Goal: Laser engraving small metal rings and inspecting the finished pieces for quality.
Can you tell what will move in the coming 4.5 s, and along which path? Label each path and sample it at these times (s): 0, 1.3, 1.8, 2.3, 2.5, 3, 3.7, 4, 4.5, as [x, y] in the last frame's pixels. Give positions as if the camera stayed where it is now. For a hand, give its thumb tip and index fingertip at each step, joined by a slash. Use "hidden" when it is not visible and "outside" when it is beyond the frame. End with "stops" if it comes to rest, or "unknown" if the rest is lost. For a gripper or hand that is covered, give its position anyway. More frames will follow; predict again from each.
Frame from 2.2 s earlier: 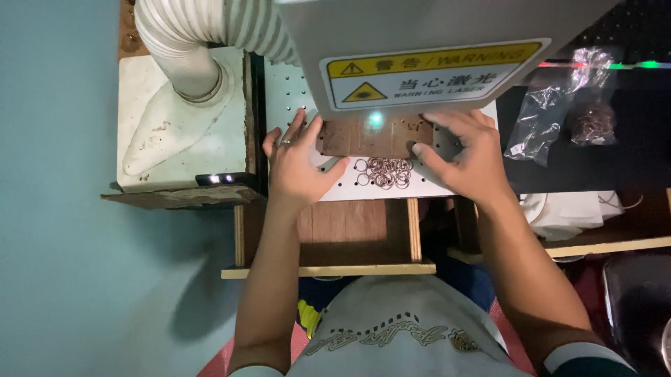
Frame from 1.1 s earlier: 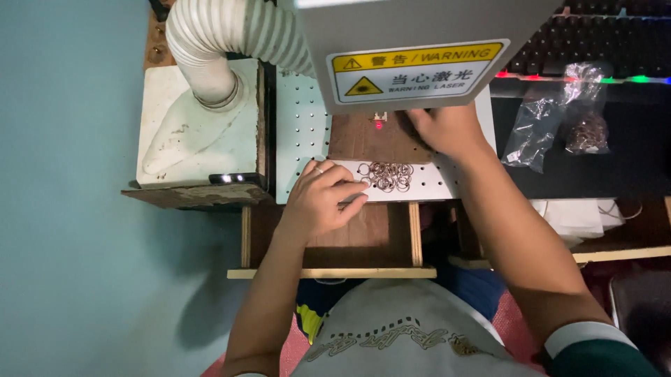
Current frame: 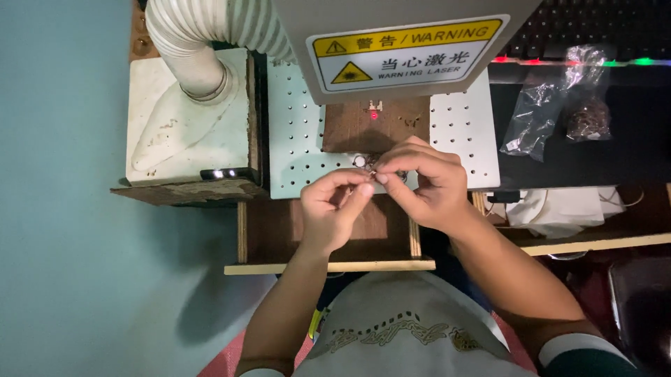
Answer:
small metal ring: [372, 176] [375, 113] [374, 116] [375, 115] hidden hidden hidden hidden hidden
left hand: [373, 188]/[368, 182] [368, 124]/[366, 115] [369, 118]/[366, 109] [370, 117]/[365, 104] [356, 146]/[328, 108] [350, 154]/[322, 115] stops
right hand: [375, 170]/[375, 172] [385, 108]/[386, 108] [384, 103]/[394, 113] [386, 103]/[395, 107] [411, 128]/[425, 96] [412, 149]/[426, 122] [411, 153]/[428, 121] stops

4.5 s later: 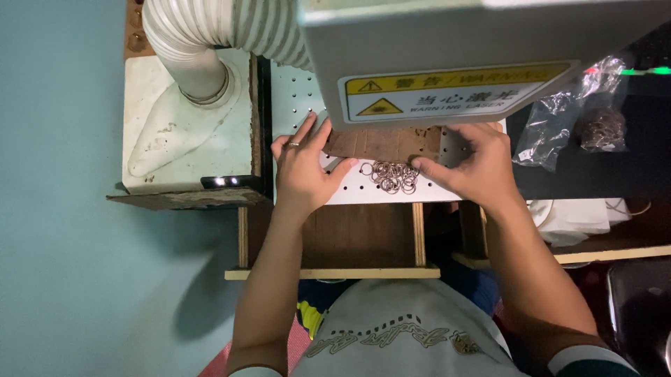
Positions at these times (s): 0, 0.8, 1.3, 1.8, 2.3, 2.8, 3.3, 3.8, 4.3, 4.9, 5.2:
small metal ring: hidden hidden hidden [383, 119] [383, 119] [384, 115] [405, 218] [430, 262] [424, 262] [404, 139] [398, 106]
left hand: [354, 162]/[327, 123] [356, 163]/[328, 120] [356, 165]/[327, 116] [355, 163]/[326, 115] [356, 164]/[326, 114] [332, 153]/[315, 129] [399, 231]/[399, 220] [418, 253]/[417, 254] [413, 263]/[413, 249] [356, 147]/[340, 119] [350, 150]/[348, 125]
right hand: [422, 164]/[442, 132] [419, 163]/[439, 128] [426, 153]/[445, 125] [428, 146]/[450, 121] [445, 122]/[456, 102] [390, 118]/[387, 106] [408, 218]/[407, 220] [442, 269]/[508, 242] [446, 266]/[506, 246] [421, 91]/[427, 76] [395, 136]/[399, 144]

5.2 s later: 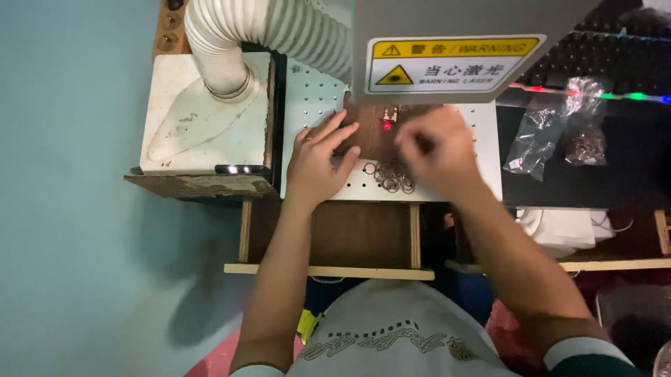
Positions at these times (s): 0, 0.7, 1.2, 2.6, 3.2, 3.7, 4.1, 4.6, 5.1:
small metal ring: [369, 169] [364, 169] hidden [395, 188] [396, 138] [391, 124] stops
left hand: [356, 148]/[356, 126] [357, 152]/[354, 131] [348, 145]/[345, 131] [389, 183]/[393, 177] [380, 146]/[375, 136] [378, 139]/[371, 128] [381, 127]/[379, 123] stops
right hand: [398, 137]/[402, 144] [364, 179]/[370, 175] [371, 166]/[369, 169] [395, 193]/[401, 185] [403, 140]/[405, 136] [403, 127]/[404, 123] [398, 124]/[401, 117] stops

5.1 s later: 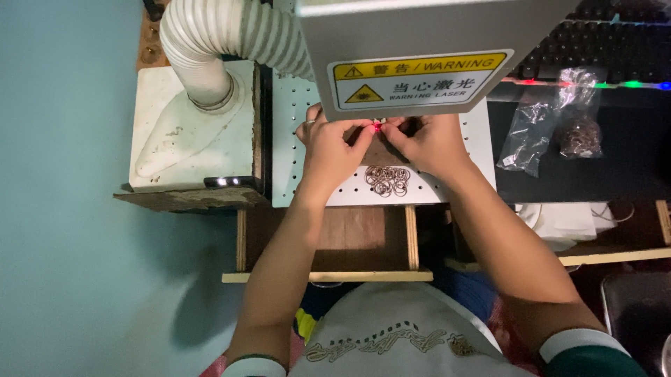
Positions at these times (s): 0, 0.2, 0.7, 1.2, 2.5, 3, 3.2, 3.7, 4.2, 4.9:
left hand: [369, 134]/[367, 128] [369, 131]/[368, 126] [370, 133]/[369, 128] [370, 133]/[370, 129] [373, 135]/[373, 124] [371, 131]/[372, 126] [371, 132]/[374, 126] [356, 175]/[325, 126] [349, 158]/[325, 119] [348, 164]/[325, 123]
right hand: [387, 123]/[391, 118] [385, 125]/[390, 119] [386, 124]/[391, 118] [386, 130]/[384, 123] [387, 125]/[387, 119] [386, 124]/[385, 118] [383, 123]/[384, 119] [423, 154]/[434, 125] [409, 168]/[420, 134] [409, 176]/[421, 140]

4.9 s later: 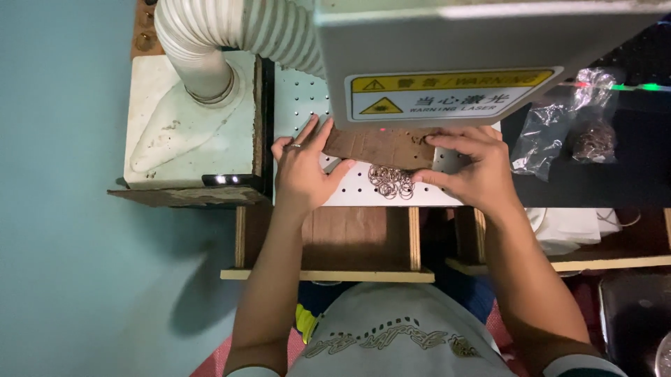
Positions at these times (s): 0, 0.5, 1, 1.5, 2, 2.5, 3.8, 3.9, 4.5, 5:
left hand: [352, 163]/[329, 121] [352, 164]/[329, 120] [351, 164]/[329, 121] [352, 165]/[329, 121] [352, 165]/[329, 121] [353, 165]/[329, 120] [351, 167]/[343, 128] [350, 167]/[343, 130] stops
right hand: [415, 178]/[429, 141] [413, 180]/[429, 142] [414, 178]/[429, 143] [415, 178]/[430, 143] [413, 179]/[429, 142] [412, 178]/[429, 140] [400, 110]/[408, 92] [400, 110]/[407, 95] [383, 124]/[383, 127] [389, 124]/[395, 129]

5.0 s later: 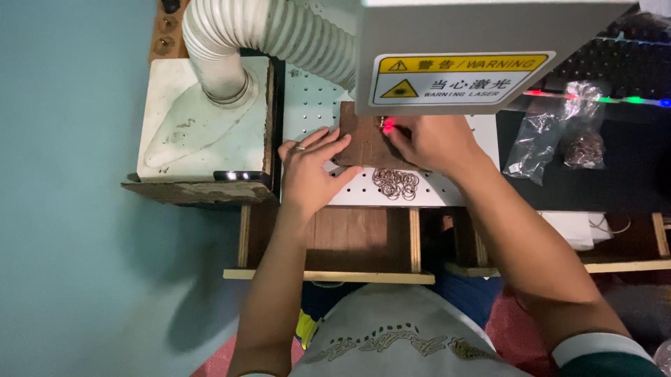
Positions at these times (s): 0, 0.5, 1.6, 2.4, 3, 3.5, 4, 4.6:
small metal ring: hidden hidden [405, 184] [430, 180] [430, 181] [431, 191] [404, 181] [387, 126]
left hand: [357, 168]/[349, 136] [358, 169]/[348, 136] [386, 182]/[386, 173] unknown
right hand: [393, 127]/[399, 133] [393, 146]/[396, 130] [412, 186]/[413, 176] [432, 182]/[444, 182] [431, 181]/[443, 183] [436, 191]/[456, 186] [405, 188]/[409, 180] [400, 135]/[399, 131]

